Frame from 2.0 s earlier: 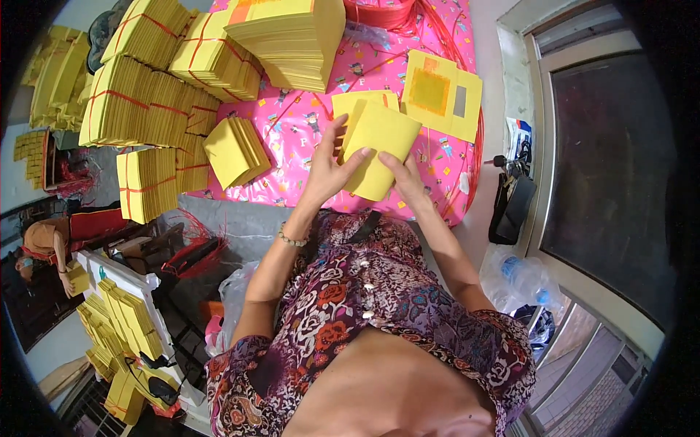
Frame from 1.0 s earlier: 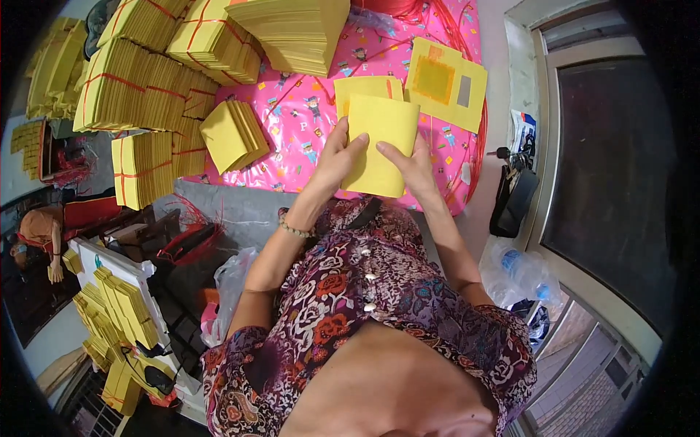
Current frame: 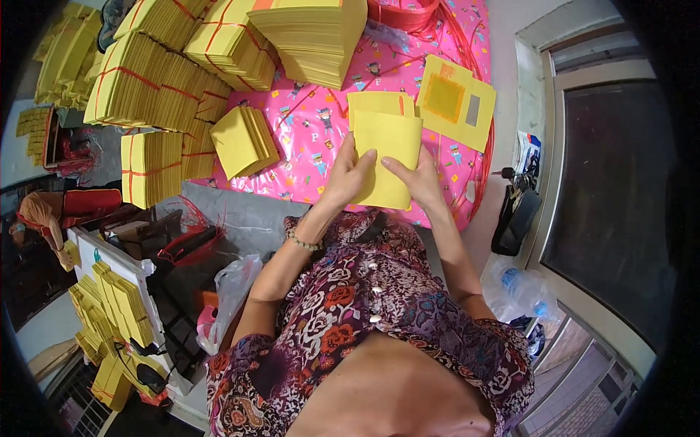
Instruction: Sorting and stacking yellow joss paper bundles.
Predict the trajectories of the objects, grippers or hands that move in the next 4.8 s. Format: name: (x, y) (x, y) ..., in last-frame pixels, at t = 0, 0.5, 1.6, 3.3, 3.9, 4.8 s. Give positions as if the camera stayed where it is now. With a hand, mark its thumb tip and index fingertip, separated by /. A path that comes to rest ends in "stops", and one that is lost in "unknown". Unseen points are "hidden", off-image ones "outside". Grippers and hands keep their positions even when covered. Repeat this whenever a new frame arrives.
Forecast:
yellow joss paper sheaf: (385, 160) (376, 169) (321, 171) (236, 139) stops
yellow joss paper sheaf with orange print: (378, 104) (378, 104) (378, 104) (378, 104) (378, 104) (391, 144)
left hand: (375, 151)/(371, 129) (362, 156)/(360, 135) (318, 156)/(314, 140) (228, 143)/(221, 143) (270, 140)/(243, 129) (341, 186)/(343, 155)
right hand: (385, 159)/(392, 136) (402, 131)/(391, 129) (350, 169)/(346, 177) (400, 180)/(401, 172) (396, 186)/(398, 174) (384, 189)/(385, 175)

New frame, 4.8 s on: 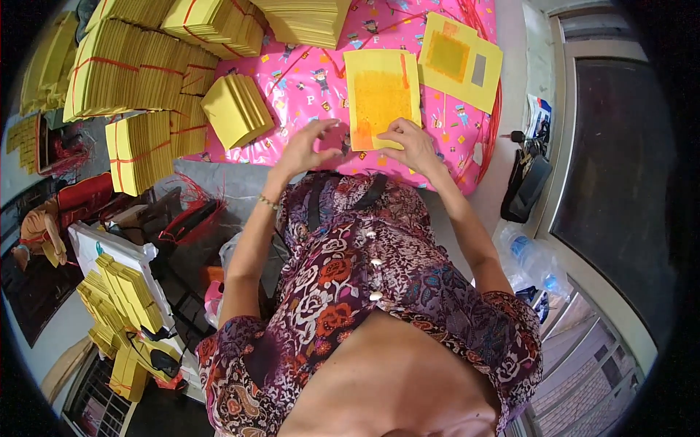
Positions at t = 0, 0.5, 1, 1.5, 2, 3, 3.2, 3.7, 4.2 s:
yellow joss paper sheaf with orange print: (383, 99) (384, 99) (383, 97) (385, 93) (388, 83) (390, 117) (383, 118) (380, 115) (391, 118)
left hand: (338, 151)/(338, 118) (352, 143)/(358, 130) (356, 144)/(358, 129) (361, 113)/(361, 103) (370, 100)/(376, 97) (371, 112)/(369, 87) (367, 105)/(368, 89) (368, 101)/(372, 89) (366, 106)/(363, 83)
right hand: (385, 153)/(384, 138) (386, 148)/(384, 141) (385, 145)/(385, 140) (405, 124)/(415, 116) (421, 92)/(390, 79) (388, 121)/(394, 96) (388, 114)/(392, 94) (386, 108)/(385, 93) (385, 116)/(397, 89)

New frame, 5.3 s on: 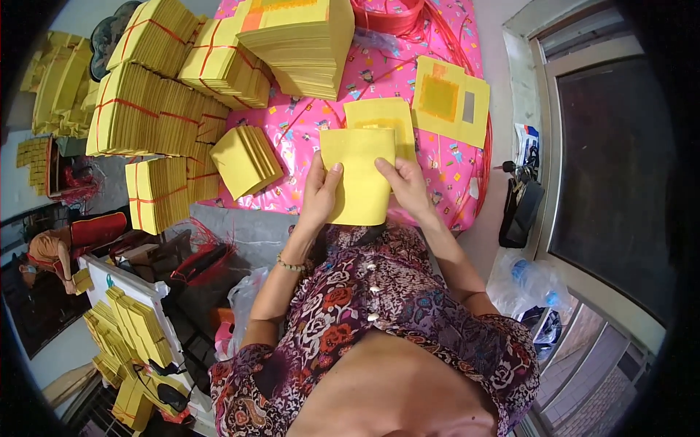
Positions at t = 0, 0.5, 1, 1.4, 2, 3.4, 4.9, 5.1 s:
yellow joss paper sheaf with orange print: (358, 175) (344, 166) (348, 167) (362, 172) (364, 162) (232, 164) (238, 161) (238, 161)
yellow joss paper sheaf with gold foil: (382, 118) (382, 118) (382, 118) (382, 118) (382, 118) (382, 118) (382, 144) (385, 144)
left hand: (339, 163)/(340, 148) (324, 157)/(322, 141) (327, 162)/(322, 140) (341, 167)/(338, 146) (353, 163)/(358, 158) (227, 163)/(225, 157) (238, 154)/(227, 146) (275, 156)/(262, 143)
right hand: (377, 164)/(369, 165) (363, 187)/(358, 189) (376, 164)/(374, 149) (390, 154)/(388, 153) (388, 166)/(384, 151) (389, 178)/(388, 171) (392, 185)/(392, 182) (393, 184)/(393, 182)

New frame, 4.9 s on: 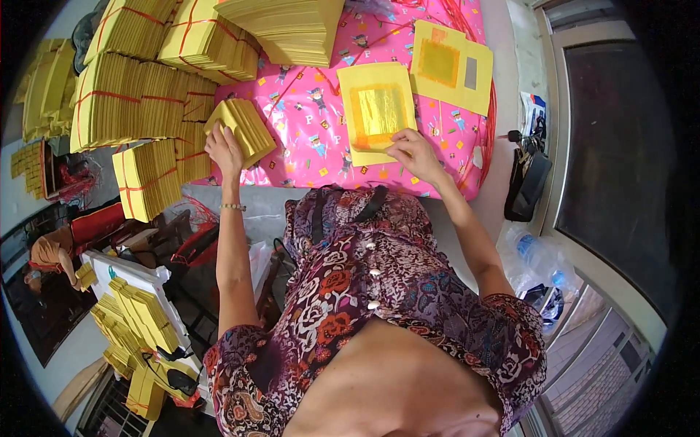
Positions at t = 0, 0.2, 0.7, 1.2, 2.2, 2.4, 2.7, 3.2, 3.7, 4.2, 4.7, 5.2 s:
yellow joss paper sheaf with gold foil: (378, 110) (381, 110) (378, 111) (377, 104) (398, 102) (396, 112) (385, 127) (389, 129) (386, 136) (385, 137) (379, 143) (368, 138)
left hand: (228, 129)/(217, 121) (266, 127)/(252, 115) (367, 160)/(360, 139) (360, 139)/(360, 129) (376, 130)/(374, 118) (344, 114)/(340, 100) (344, 108)/(356, 97) (370, 130)/(366, 103) (373, 133)/(359, 96) (372, 133)/(364, 102) (368, 135)/(358, 105) (358, 124)/(356, 107)
right hand: (392, 154)/(392, 151) (393, 154)/(393, 151) (392, 153)/(392, 151) (395, 141)/(398, 134) (415, 112)/(399, 96) (403, 122)/(400, 104) (385, 135)/(390, 110) (389, 132)/(393, 110) (394, 131)/(399, 107) (393, 131)/(394, 110) (403, 119)/(398, 106) (396, 96)/(385, 101)

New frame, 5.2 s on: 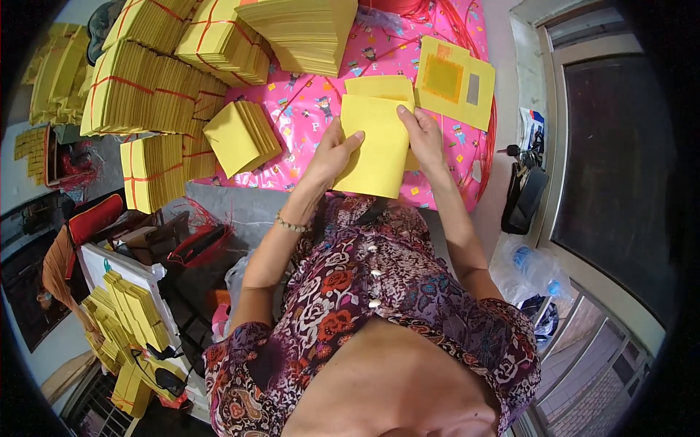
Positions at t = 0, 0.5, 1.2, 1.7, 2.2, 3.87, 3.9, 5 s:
yellow joss paper sheaf with gold foil: (373, 145) (355, 145) (332, 145) (328, 168) (285, 182) (218, 137) stops
left hand: (363, 132)/(362, 116) (345, 131)/(343, 113) (321, 133)/(314, 116) (323, 158)/(315, 137) (286, 173)/(277, 156) (269, 132)/(262, 115) (268, 132)/(262, 115) (283, 49)/(282, 40)
right hand: (401, 107)/(390, 111) (379, 133)/(372, 143) (361, 169)/(357, 173) (361, 137)/(360, 144) (320, 160)/(324, 167) (298, 144)/(303, 142) (303, 142)/(307, 140) (354, 52)/(351, 46)

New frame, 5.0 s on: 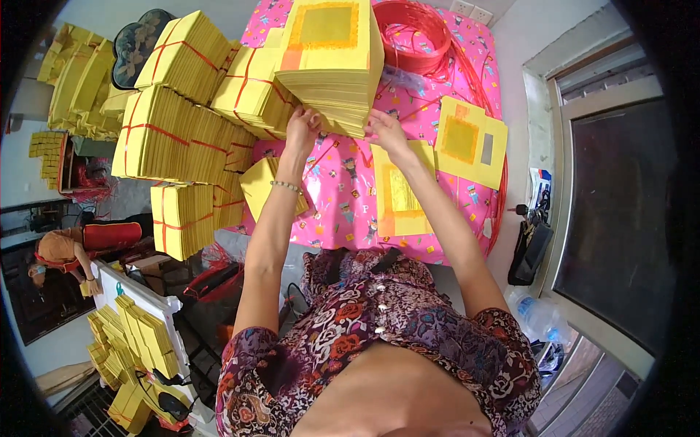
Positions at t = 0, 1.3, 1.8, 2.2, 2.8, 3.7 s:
thick stack of gold foil joss paper: (330, 57) (331, 49) (332, 41) (335, 34) (328, 40) (326, 161)
left hand: (308, 112)/(307, 103) (303, 99)/(306, 88) (292, 88)/(304, 83) (271, 74)/(306, 77) (308, 70)/(298, 70) (281, 218)/(295, 195)
right hand: (370, 118)/(368, 112) (379, 102)/(374, 103) (382, 100)/(371, 104) (396, 47)/(384, 62) (379, 23)/(372, 44) (376, 168)/(375, 148)

